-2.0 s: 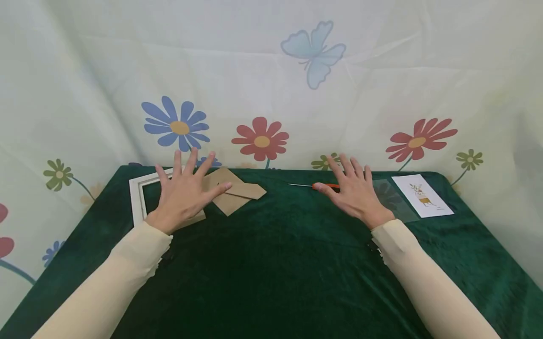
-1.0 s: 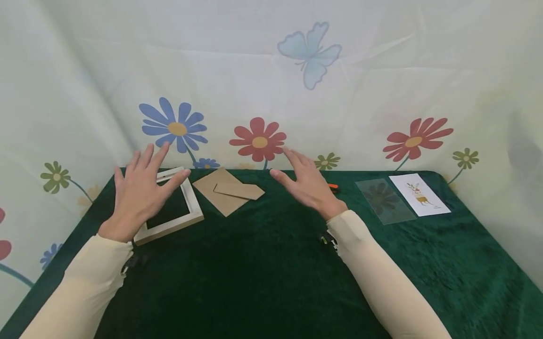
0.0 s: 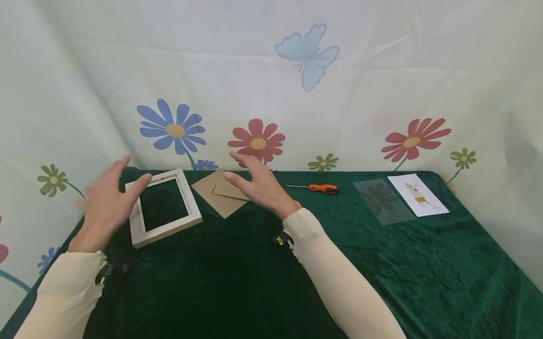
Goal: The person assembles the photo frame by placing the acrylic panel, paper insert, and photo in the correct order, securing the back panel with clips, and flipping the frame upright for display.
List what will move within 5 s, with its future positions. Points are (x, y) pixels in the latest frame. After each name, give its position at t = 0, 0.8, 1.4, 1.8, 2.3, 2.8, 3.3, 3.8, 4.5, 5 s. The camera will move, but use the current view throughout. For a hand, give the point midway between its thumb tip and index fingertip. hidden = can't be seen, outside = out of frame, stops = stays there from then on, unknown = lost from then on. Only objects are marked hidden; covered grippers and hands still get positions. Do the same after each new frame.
left hand: (136, 166) (127, 176) (124, 181) (128, 190) (130, 194) (130, 196) (129, 193) (128, 189) (128, 189) (131, 185)
right hand: (225, 165) (204, 166) (189, 181) (188, 189) (186, 196) (184, 197) (187, 192) (186, 190) (186, 191) (189, 185)

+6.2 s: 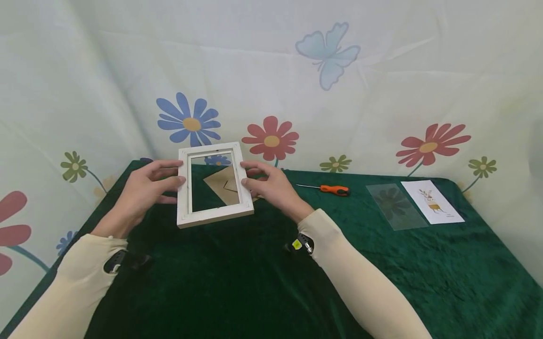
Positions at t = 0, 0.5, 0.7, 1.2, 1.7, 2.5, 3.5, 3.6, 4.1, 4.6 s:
white wooden photo frame: (214, 183) (235, 184) (244, 184) (263, 187) (279, 194) (297, 203) (302, 216) stops
left hand: (181, 169) (202, 171) (211, 171) (231, 173) (247, 178) (267, 187) (274, 200) stops
right hand: (238, 172) (259, 174) (267, 175) (285, 179) (299, 184) (317, 193) (318, 203) stops

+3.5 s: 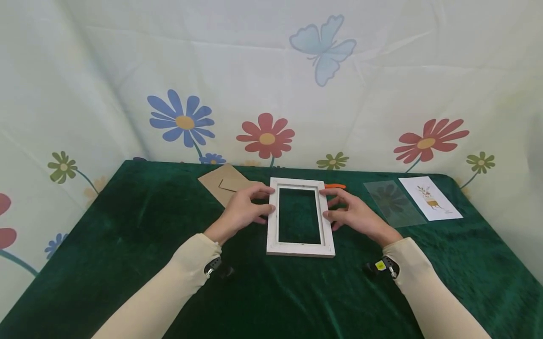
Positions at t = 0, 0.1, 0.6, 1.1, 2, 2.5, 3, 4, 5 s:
right hand: (315, 201) (315, 201) (317, 200) (317, 201) (316, 202) (316, 203) (316, 203) (330, 192) (362, 168)

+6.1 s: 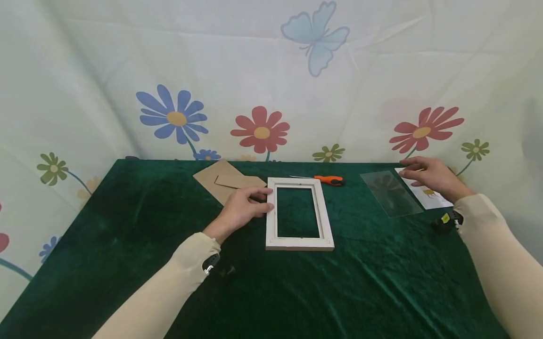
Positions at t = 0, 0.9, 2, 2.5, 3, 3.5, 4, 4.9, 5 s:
clear acrylic panel: (391, 193) (391, 193) (390, 193) (389, 194) (391, 192) (389, 183) (373, 184) (324, 187) (319, 188)
right hand: (392, 168) (393, 182) (389, 187) (391, 189) (396, 180) (397, 163) (381, 161) (334, 169) (331, 170)

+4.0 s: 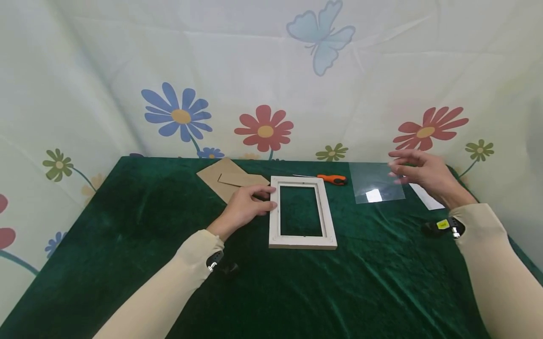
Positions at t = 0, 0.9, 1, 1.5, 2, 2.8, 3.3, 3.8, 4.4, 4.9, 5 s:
clear acrylic panel: (376, 182) (327, 184) (322, 185) (308, 188) (303, 194) (301, 202) (301, 202) (301, 202) (301, 205) stops
right hand: (384, 160) (337, 167) (333, 169) (322, 177) (315, 185) (314, 194) (313, 185) (312, 180) stops

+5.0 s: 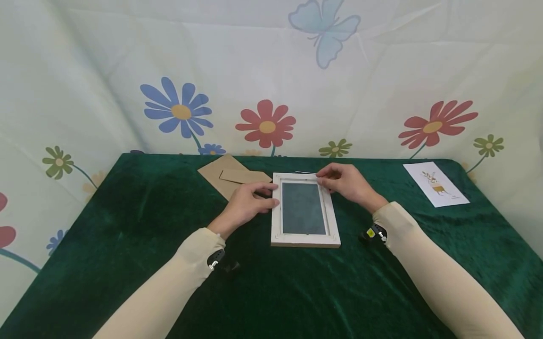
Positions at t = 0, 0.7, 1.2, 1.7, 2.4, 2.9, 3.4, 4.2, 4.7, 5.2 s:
right hand: (313, 179) (311, 181) (311, 182) (313, 180) (321, 176) (350, 162) (395, 156) (442, 171) (446, 185) (447, 188)

